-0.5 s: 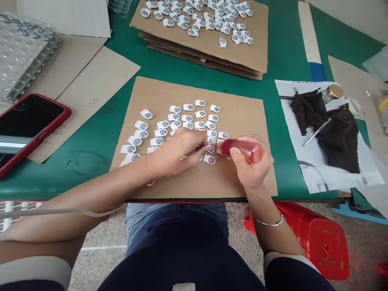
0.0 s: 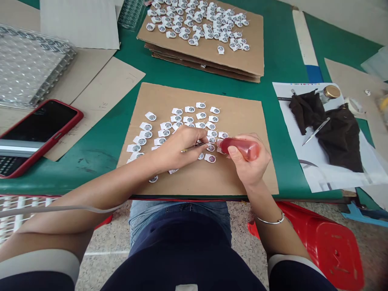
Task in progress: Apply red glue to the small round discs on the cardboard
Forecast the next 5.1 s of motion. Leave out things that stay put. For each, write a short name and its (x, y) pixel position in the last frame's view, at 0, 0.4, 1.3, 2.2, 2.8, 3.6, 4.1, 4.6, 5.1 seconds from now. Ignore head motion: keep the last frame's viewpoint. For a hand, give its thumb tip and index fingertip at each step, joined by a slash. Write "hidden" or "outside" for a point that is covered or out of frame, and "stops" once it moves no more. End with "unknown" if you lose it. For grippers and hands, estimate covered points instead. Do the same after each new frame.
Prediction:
red glue squeeze bottle: (241, 148) (278, 134) (261, 97) (258, 103) (258, 103) (239, 112) stops
thin metal pick tool with yellow end: (194, 147) (192, 143) (194, 128) (198, 137) (198, 137) (203, 166) stops
left hand: (204, 146)/(209, 148) (204, 143)/(208, 144) (210, 130)/(211, 130) (209, 136)/(210, 139) (208, 136)/(210, 139) (212, 144)/(209, 150) stops
right hand: (228, 148)/(237, 139) (286, 128)/(272, 125) (262, 84)/(250, 95) (256, 92)/(249, 103) (256, 93)/(247, 103) (227, 110)/(229, 115) (222, 113)/(225, 116) stops

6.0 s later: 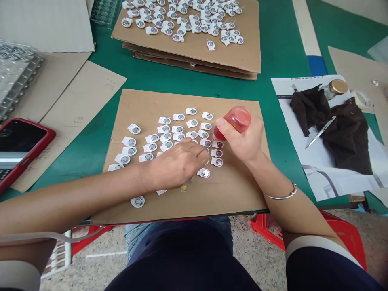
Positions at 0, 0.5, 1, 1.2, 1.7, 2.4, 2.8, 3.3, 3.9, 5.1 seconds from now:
red glue squeeze bottle: (233, 123) (233, 125) (238, 123) (236, 124) (234, 124) (231, 129) (232, 129) (231, 129) (230, 130) (240, 122)
thin metal pick tool with yellow end: (189, 181) (185, 164) (179, 156) (180, 155) (180, 156) (181, 154) (181, 155) (181, 154) (181, 153) (179, 144)
left hand: (199, 159)/(196, 169) (199, 156)/(201, 160) (200, 153)/(200, 157) (199, 153)/(200, 157) (198, 153)/(199, 157) (198, 154)/(200, 156) (198, 154)/(200, 157) (199, 153)/(199, 156) (199, 153)/(199, 157) (197, 146)/(199, 146)
right hand: (217, 121)/(224, 125) (210, 130)/(223, 127) (222, 120)/(230, 128) (220, 121)/(228, 129) (217, 122)/(227, 127) (213, 127)/(223, 131) (214, 127)/(224, 130) (214, 128)/(223, 131) (214, 128)/(222, 131) (237, 111)/(234, 122)

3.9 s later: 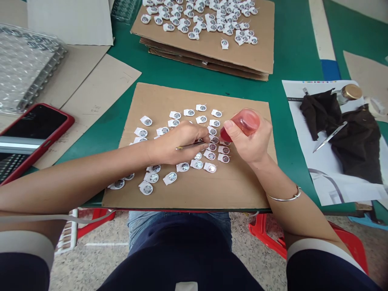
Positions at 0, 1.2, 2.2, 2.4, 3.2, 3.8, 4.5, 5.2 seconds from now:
red glue squeeze bottle: (241, 125) (251, 118) (271, 106) (272, 107) (256, 110) (240, 116) stops
thin metal pick tool with yellow end: (190, 145) (188, 137) (194, 132) (195, 131) (196, 146) (197, 169) stops
left hand: (208, 146)/(208, 151) (207, 140)/(207, 141) (209, 134)/(211, 136) (207, 134)/(211, 136) (204, 140)/(205, 146) (204, 147)/(203, 151) stops
right hand: (225, 122)/(232, 126) (250, 107)/(245, 118) (287, 90)/(273, 96) (285, 91)/(272, 96) (255, 99)/(251, 100) (229, 114)/(230, 114) stops

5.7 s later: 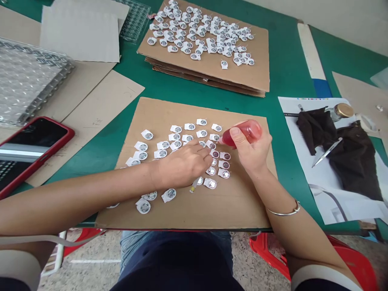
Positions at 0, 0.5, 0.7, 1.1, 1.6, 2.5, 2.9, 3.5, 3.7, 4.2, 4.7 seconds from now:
red glue squeeze bottle: (242, 133) (244, 134) (242, 136) (251, 137) (245, 136) (243, 138) (243, 139) (241, 139) (240, 139) (247, 136) (268, 107)
thin metal pick tool with yellow end: (196, 182) (195, 173) (194, 166) (193, 162) (192, 162) (192, 160) (192, 160) (191, 157) (191, 156) (192, 155) (201, 141)
left hand: (203, 161)/(203, 165) (201, 160)/(203, 164) (207, 157)/(207, 162) (208, 158)/(208, 161) (208, 157)/(209, 161) (208, 157)/(207, 161) (207, 158)/(207, 161) (206, 156)/(206, 160) (206, 156)/(207, 160) (206, 156)/(208, 159) (216, 142)/(215, 145)
right hand: (231, 130)/(232, 131) (230, 132)/(234, 133) (227, 134)/(233, 135) (240, 131)/(242, 135) (233, 131)/(237, 137) (231, 134)/(234, 138) (231, 134)/(234, 138) (229, 135)/(232, 137) (229, 136)/(231, 137) (241, 130)/(239, 133) (273, 89)/(264, 104)

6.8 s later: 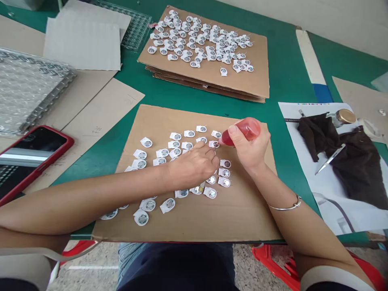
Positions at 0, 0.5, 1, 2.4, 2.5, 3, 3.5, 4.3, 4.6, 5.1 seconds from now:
red glue squeeze bottle: (241, 132) (241, 131) (241, 131) (244, 132) (245, 132) (260, 133) (252, 137) (250, 139) stops
thin metal pick tool with yellow end: (202, 183) (202, 182) (202, 183) (200, 177) (200, 175) (200, 163) stops
right hand: (228, 126)/(231, 135) (229, 126)/(233, 133) (230, 125)/(231, 132) (227, 129)/(234, 132) (227, 129)/(235, 132) (254, 125)/(250, 126) (244, 132)/(245, 132) (237, 136)/(242, 133) (234, 137)/(241, 136) (234, 138)/(240, 139)

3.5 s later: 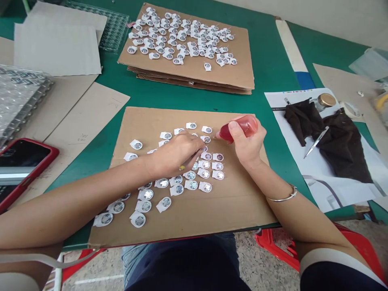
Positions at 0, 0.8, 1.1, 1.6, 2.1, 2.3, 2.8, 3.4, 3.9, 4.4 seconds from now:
red glue squeeze bottle: (239, 129) (237, 131) (236, 131) (235, 132) (235, 133) (235, 133) (234, 134) (231, 134) (231, 134) (235, 134)
thin metal pick tool with yellow end: (191, 159) (191, 160) (191, 160) (190, 157) (190, 155) (189, 154) (186, 148) (186, 146) stops
left hand: (201, 152)/(202, 156) (201, 152)/(203, 155) (201, 152)/(204, 155) (201, 151)/(204, 155) (202, 152)/(204, 155) (202, 151)/(204, 154) (202, 148)/(202, 151) (201, 147)/(203, 148) stops
right hand: (231, 125)/(232, 125) (224, 129)/(229, 126) (222, 131)/(229, 129) (222, 132)/(228, 132) (222, 132)/(228, 129) (222, 132)/(228, 131) (222, 132)/(227, 131) (219, 133)/(224, 129) (218, 134)/(224, 129) (225, 132)/(229, 129)

